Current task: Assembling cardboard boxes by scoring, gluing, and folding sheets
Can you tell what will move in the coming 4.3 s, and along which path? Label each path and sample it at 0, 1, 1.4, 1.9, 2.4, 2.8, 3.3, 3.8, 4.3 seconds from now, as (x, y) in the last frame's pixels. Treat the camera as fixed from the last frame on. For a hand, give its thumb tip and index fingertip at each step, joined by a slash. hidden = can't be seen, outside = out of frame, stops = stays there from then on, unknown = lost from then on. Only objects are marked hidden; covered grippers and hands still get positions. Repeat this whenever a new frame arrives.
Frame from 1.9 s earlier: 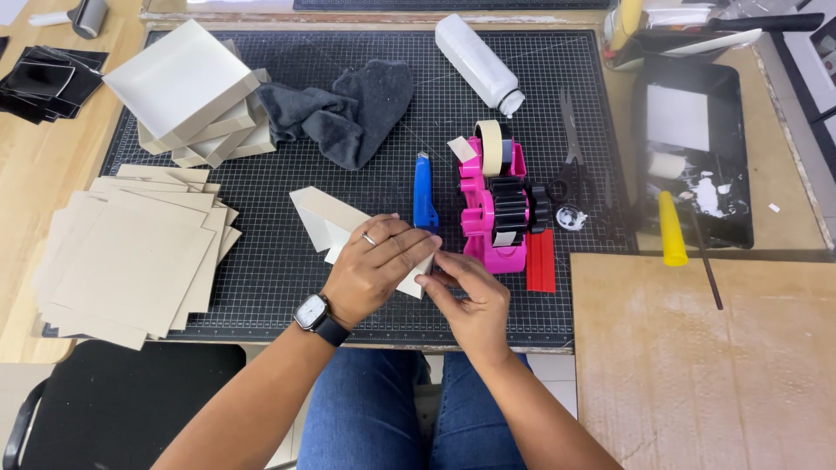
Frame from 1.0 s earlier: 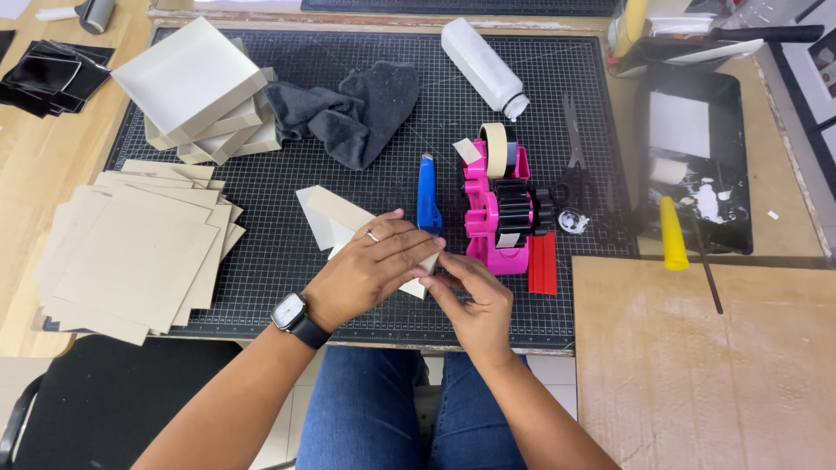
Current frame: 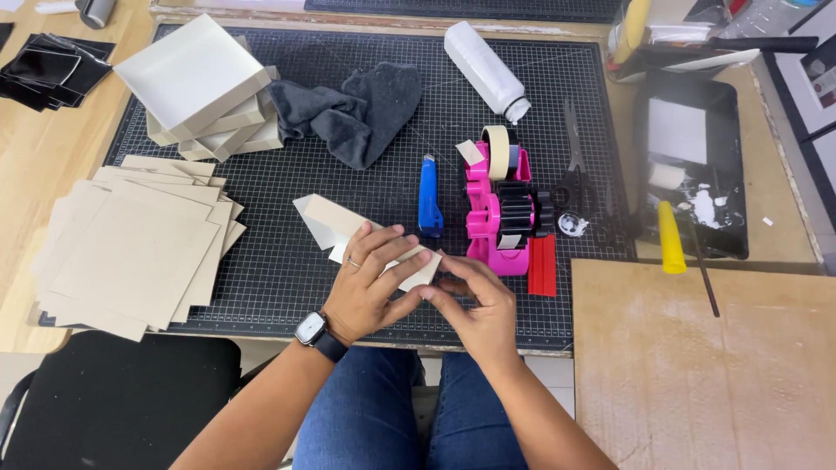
small piece of masking tape: (509, 242) (453, 271) (438, 269) (437, 269) (432, 270) (429, 270) (427, 270) (429, 267) hidden
left hand: (432, 288)/(431, 255) (419, 286)/(428, 254) (420, 287)/(431, 257) (420, 279)/(433, 256) (429, 264)/(431, 257) (427, 262)/(429, 256) (425, 265)/(430, 257) (428, 270)/(431, 254) (427, 263)/(437, 237)
right hand: (422, 290)/(439, 257) (463, 272)/(463, 225) (442, 261)/(447, 208) (442, 272)/(445, 216) (439, 270)/(444, 232) (434, 273)/(441, 241) (434, 272)/(433, 261) (425, 279)/(430, 261) (531, 263)/(563, 257)

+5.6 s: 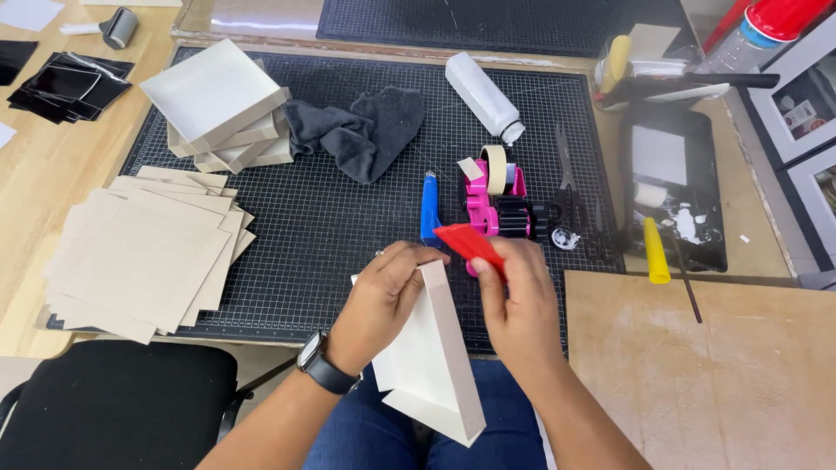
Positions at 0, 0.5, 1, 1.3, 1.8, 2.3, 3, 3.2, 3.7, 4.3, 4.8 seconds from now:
shallow folded cardboard box: (421, 347) (421, 330) (421, 328) (425, 331) (432, 323) (381, 277) (393, 248) (414, 257) (386, 258) stops
red plastic scraper: (472, 249) (466, 266) (461, 277) (467, 267) (572, 264) (542, 269) stops
thin dark glue brush: (687, 278) (687, 278) (687, 278) (687, 278) (687, 278) (687, 278) (687, 278) (687, 278) (687, 278) (722, 252) (732, 264)
left hand: (431, 264)/(444, 262) (426, 268)/(437, 254) (440, 266)/(449, 246) (432, 271)/(440, 260) (428, 267)/(446, 253) (423, 231)/(427, 195) (410, 215)/(375, 158) (443, 311)/(438, 220) (457, 306)/(456, 268) (462, 300)/(465, 257) (460, 300)/(465, 252)
right hand: (478, 263)/(481, 244) (474, 281)/(477, 267) (468, 291)/(467, 274) (475, 282)/(473, 266) (562, 272)/(597, 249) (543, 302)/(555, 291) (424, 308)/(422, 301) (456, 308)/(451, 307) (698, 272)/(721, 267) (726, 246)/(725, 251) (739, 264)/(724, 267)

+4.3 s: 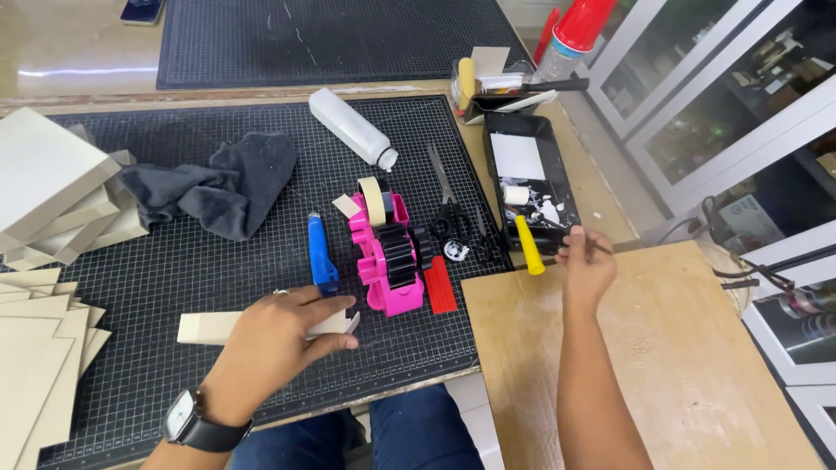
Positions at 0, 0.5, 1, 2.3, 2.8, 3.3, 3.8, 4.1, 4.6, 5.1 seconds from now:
shallow folded cardboard box: (268, 328) (266, 328) (262, 330) (267, 331) (260, 338) (260, 335) (259, 342) (259, 342) (206, 357) (173, 369)
thin dark glue brush: (575, 235) (583, 244) (608, 265) (442, 351) (594, 263) (563, 269) stops
left hand: (355, 347)/(351, 300) (354, 346)/(351, 294) (345, 336)/(336, 302) (344, 329)/(341, 301) (341, 337)/(344, 298) (341, 337)/(339, 277) (331, 369)/(352, 287) (329, 374)/(354, 293) (280, 383)/(296, 299) (253, 390)/(261, 312)
right hand: (577, 229)/(578, 233) (589, 242)/(581, 247) (608, 247)/(603, 252) (433, 347)/(419, 333) (584, 244)/(582, 244) (621, 295)/(648, 286) (341, 357)/(338, 351) (344, 363)/(344, 356) (330, 329)/(341, 286) (248, 233)/(239, 210)

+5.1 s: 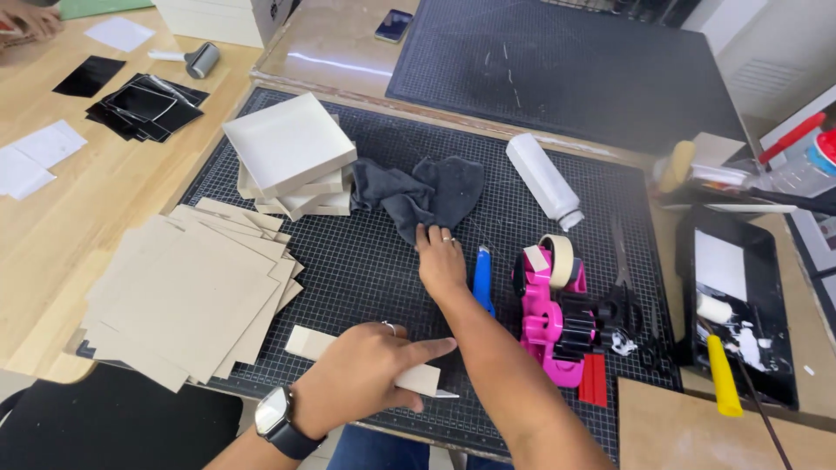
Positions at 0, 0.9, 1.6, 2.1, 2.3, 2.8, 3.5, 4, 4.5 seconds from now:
shallow folded cardboard box: (364, 363) (413, 344) (444, 329) stops
dark gray cloth: (418, 195) (427, 222) stops
left hand: (418, 414)/(450, 343) (450, 400)/(497, 347) (453, 382)/(487, 337) (475, 392)/(493, 356) (475, 390)/(496, 358) (468, 390)/(486, 361) (473, 394)/(496, 361) stops
right hand: (420, 247)/(420, 224) (493, 405)/(477, 387) (478, 389)/(468, 380) (479, 380)/(467, 371) (481, 378)/(466, 371) (476, 377)/(462, 376) (476, 378)/(462, 375) (480, 378)/(484, 372) (478, 382)/(484, 375)

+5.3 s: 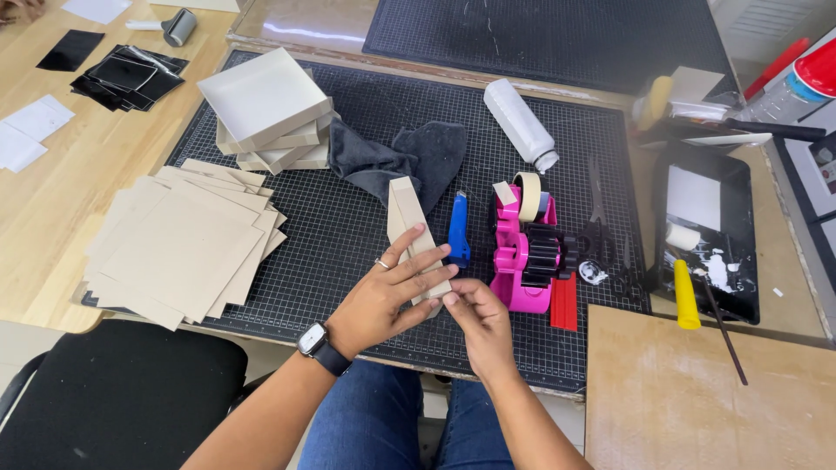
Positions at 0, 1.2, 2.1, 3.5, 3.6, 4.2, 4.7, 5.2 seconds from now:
small piece of masking tape: hidden hidden hidden hidden hidden (546, 232) (453, 293) (444, 293)
right hand: (447, 295)/(443, 285) (450, 293)/(443, 287) (493, 297)/(488, 281) (562, 224)/(559, 231) (557, 233)/(558, 241) (554, 231)/(564, 231) (459, 297)/(476, 261) (450, 293)/(467, 269)

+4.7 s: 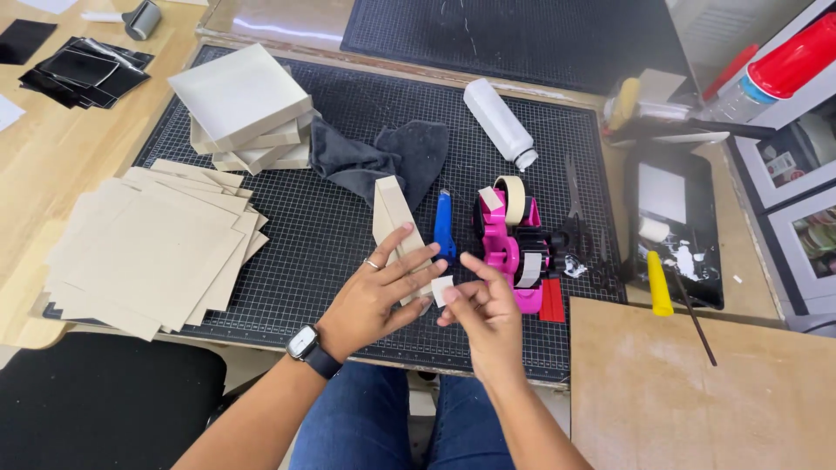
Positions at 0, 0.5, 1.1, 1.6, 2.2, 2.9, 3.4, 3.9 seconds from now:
small piece of masking tape: (443, 290) (433, 291) (431, 292) (430, 293) (427, 294) (425, 293) (426, 291) (427, 285)
right hand: (449, 294)/(464, 257) (440, 290)/(455, 266) (437, 290)/(453, 267) (436, 291)/(452, 268) (429, 287)/(450, 268) (425, 297)/(434, 277) (424, 305)/(423, 300) (424, 297)/(428, 297)

